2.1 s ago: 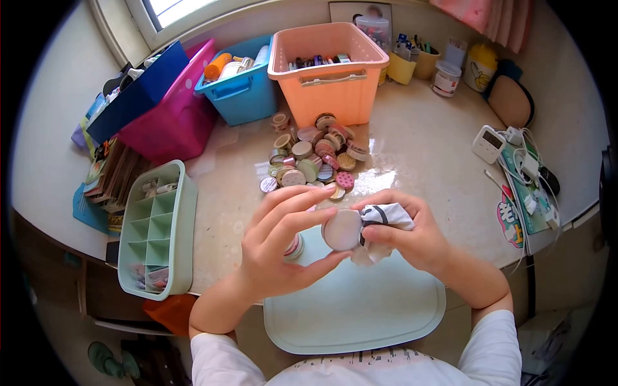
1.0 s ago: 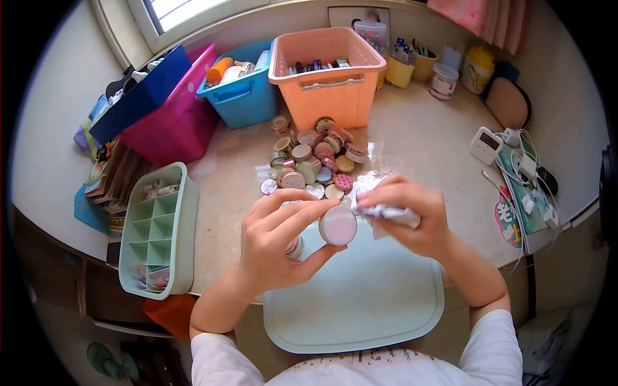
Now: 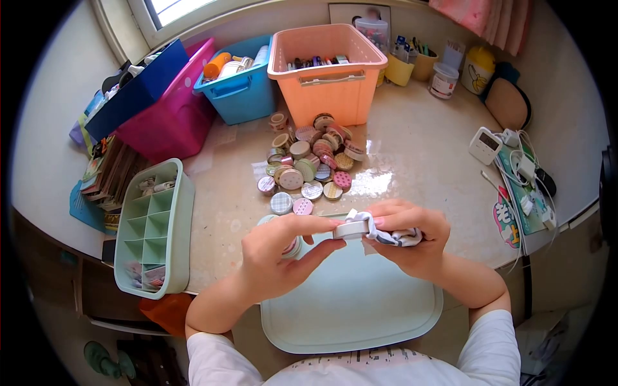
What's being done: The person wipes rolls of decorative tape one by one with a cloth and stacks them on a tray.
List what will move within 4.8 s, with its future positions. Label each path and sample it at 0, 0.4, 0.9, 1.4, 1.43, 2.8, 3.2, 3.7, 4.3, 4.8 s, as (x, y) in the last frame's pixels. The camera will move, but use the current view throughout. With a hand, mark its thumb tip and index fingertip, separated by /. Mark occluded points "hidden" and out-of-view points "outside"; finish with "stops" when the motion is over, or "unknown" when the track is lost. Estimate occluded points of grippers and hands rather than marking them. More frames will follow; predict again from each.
white cloth with dark trim: (388, 234) (387, 226) (387, 225) (385, 228) (385, 228) (392, 197) (391, 196) (399, 184) (416, 160) (409, 166)
pale pink tape roll: (351, 230) (348, 226) (349, 223) (347, 224) (347, 224) (270, 229) (270, 230) (271, 231) (273, 229) (227, 217)
stack of pastel tape rolls: (293, 248) (293, 248) (293, 248) (293, 248) (293, 248) (293, 248) (293, 248) (293, 248) (286, 244) (243, 230)
left hand: (337, 248)/(333, 225) (340, 242)/(336, 205) (337, 240)/(336, 207) (336, 239)/(335, 212) (335, 238)/(337, 214) (270, 258)/(279, 213) (270, 257)/(279, 215) (278, 261)/(297, 216) (288, 268)/(283, 202) (263, 247)/(232, 196)
right hand: (365, 247)/(371, 221) (362, 241)/(370, 219) (362, 234)/(371, 215) (364, 236)/(374, 216) (364, 236)/(374, 217) (394, 181)/(392, 168) (391, 181)/(388, 170) (399, 168)/(396, 158) (417, 143)/(414, 135) (408, 149)/(405, 141)

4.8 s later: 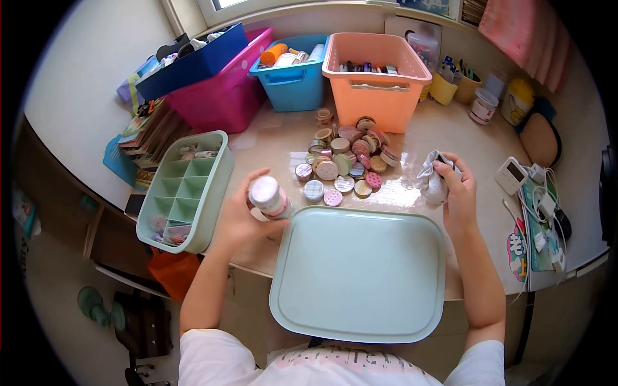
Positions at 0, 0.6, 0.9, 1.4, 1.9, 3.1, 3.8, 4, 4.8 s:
white cloth with dark trim: (436, 178) (422, 184) (423, 184) (415, 189) (397, 209) (399, 220) (385, 222) (381, 223) (395, 206)
pale pink tape roll: (264, 190) (245, 173) stops
stack of pastel tape rolls: (275, 205) (254, 187) stops
blue plaid tape roll: (314, 190) (314, 190) (314, 190) (318, 190) (381, 227) (380, 221) (371, 220) (369, 221) (378, 197)
left hand: (290, 225)/(272, 173) (265, 201)/(245, 168) (267, 208)/(237, 184) (324, 198)/(313, 179) (373, 244)/(377, 212) (384, 240)/(390, 199) (371, 234)/(375, 198) (373, 236)/(375, 196) (371, 224)/(376, 179)
right hand: (437, 162)/(436, 155) (425, 170)/(424, 162) (426, 170)/(424, 163) (412, 178)/(408, 173) (393, 214)/(390, 202) (392, 226)/(394, 216) (383, 237)/(375, 225) (382, 235)/(372, 223) (399, 188)/(391, 177)

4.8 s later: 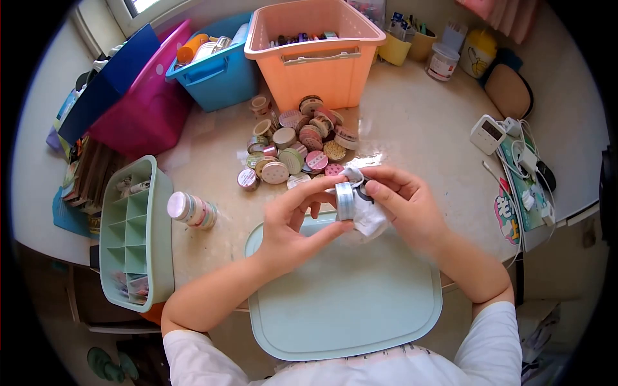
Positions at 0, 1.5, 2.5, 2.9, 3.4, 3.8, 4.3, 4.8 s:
white cloth with dark trim: (368, 207) (373, 207) (366, 225) (368, 224) (367, 226) (366, 226) (366, 234) (366, 267)
blue plaid tape roll: (345, 201) (346, 197) (348, 200) (347, 200) (346, 206) (342, 205) (340, 209) (323, 261)
left hand: (343, 233)/(338, 178) (331, 214)/(339, 182) (343, 220)/(332, 198) (343, 221)/(334, 184) (348, 222)/(336, 196) (342, 223)/(338, 190) (349, 239)/(344, 194) (304, 262)/(314, 233)
right hand: (370, 185)/(356, 169) (368, 205)/(361, 178) (368, 209)/(366, 186) (362, 214)/(359, 191) (364, 219)/(364, 192) (361, 217)/(355, 196) (358, 205)/(354, 196) (341, 238)/(339, 229)

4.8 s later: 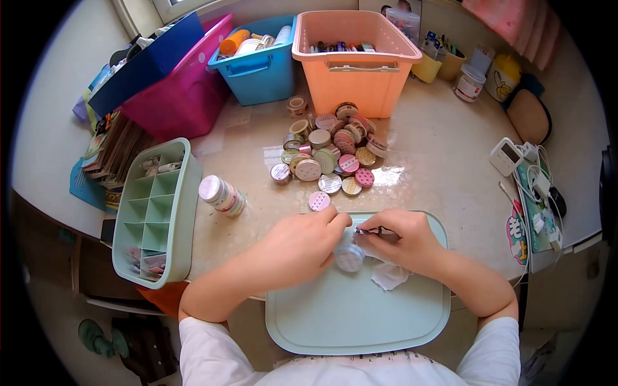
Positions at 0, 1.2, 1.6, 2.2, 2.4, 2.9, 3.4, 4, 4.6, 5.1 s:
white cloth with dark trim: (386, 266) (396, 200) (366, 216) (378, 206) (385, 210) (373, 240) (397, 217) (407, 213) (396, 209) (394, 237)
blue plaid tape roll: (349, 256) (301, 251) hidden hidden hidden hidden hidden hidden hidden hidden
green tape roll: (323, 161) (334, 167) (346, 184) (360, 206) (359, 210) (368, 201) (376, 200) (379, 207) (372, 209) (376, 228)
left hand: (329, 256)/(342, 229) (332, 158)/(339, 156) (344, 190)/(364, 192) (348, 196)/(368, 196) (341, 191)/(367, 191) (352, 190)/(363, 170) (367, 210)/(376, 175) (368, 222)/(380, 180) (359, 219)/(383, 199) (366, 232)/(369, 223)
right hand: (366, 237)/(365, 229) (407, 179)/(410, 164) (373, 221)/(360, 198) (390, 217)/(372, 199) (385, 210)/(376, 190) (376, 217)/(373, 190) (407, 206)/(398, 187) (409, 202)/(398, 188) (396, 218)/(389, 193) (402, 226)/(389, 222)

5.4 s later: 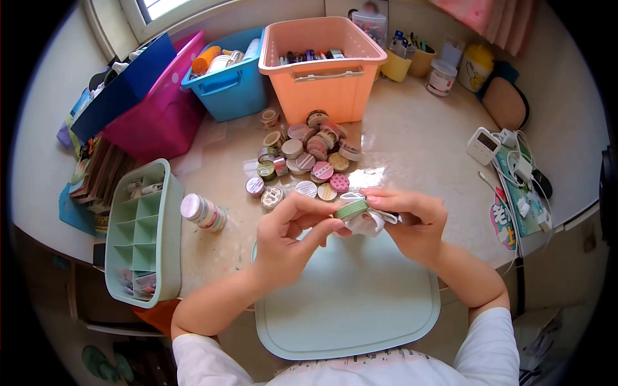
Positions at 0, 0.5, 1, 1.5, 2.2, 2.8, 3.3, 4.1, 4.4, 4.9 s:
white cloth with dark trim: (371, 219) (365, 221) (364, 221) (363, 222) (353, 230) (356, 225) (362, 221) (377, 213) (379, 211) (413, 198)
green tape roll: (351, 209) (352, 206) (349, 206) (349, 205) (348, 212) (343, 208) (342, 224) (277, 258) (276, 259) (306, 250)
left hand: (337, 232)/(331, 210) (336, 229)/(332, 201) (336, 219)/(330, 197) (334, 224)/(331, 204) (332, 221)/(343, 204) (337, 217)/(344, 193) (345, 241)/(358, 208) (281, 277)/(273, 234) (286, 276)/(280, 240) (306, 267)/(303, 230)
right hand: (374, 216)/(369, 199) (373, 217)/(369, 192) (370, 218)/(365, 195) (371, 217)/(366, 196) (368, 221)/(356, 207) (366, 220)/(359, 201) (362, 209)/(360, 198) (376, 186)/(370, 178) (378, 182)/(372, 175) (405, 159)/(395, 155)

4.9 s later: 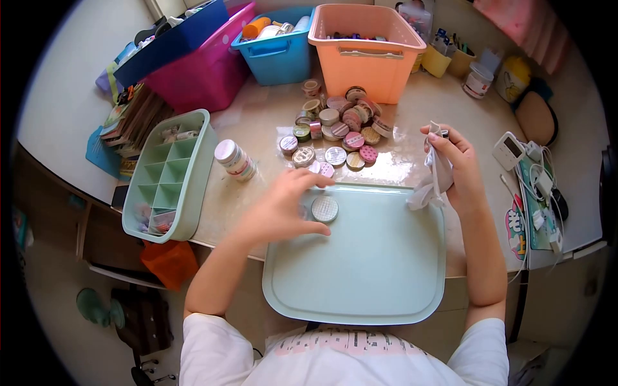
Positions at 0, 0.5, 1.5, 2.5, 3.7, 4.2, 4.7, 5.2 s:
white cloth with dark trim: (435, 174) (428, 177) (360, 172) (372, 184) (383, 193) (375, 183) (375, 193) (396, 176)
beige patterned tape roll: (303, 156) (307, 155) (363, 187) (358, 189) (371, 166) (358, 173) (358, 178) (361, 179)
left hand: (324, 223)/(328, 187) (304, 165)/(310, 142) (352, 197)/(360, 160) (353, 208)/(362, 173) (364, 182)/(364, 132) (363, 196)/(345, 164) (360, 204)/(344, 114) (360, 207)/(354, 121)
right hand: (431, 136)/(423, 131) (423, 142)/(414, 135) (375, 186)/(361, 171) (379, 211)/(364, 201) (379, 182)/(379, 157) (377, 191)/(365, 165) (378, 207)/(365, 190) (401, 160)/(388, 148)

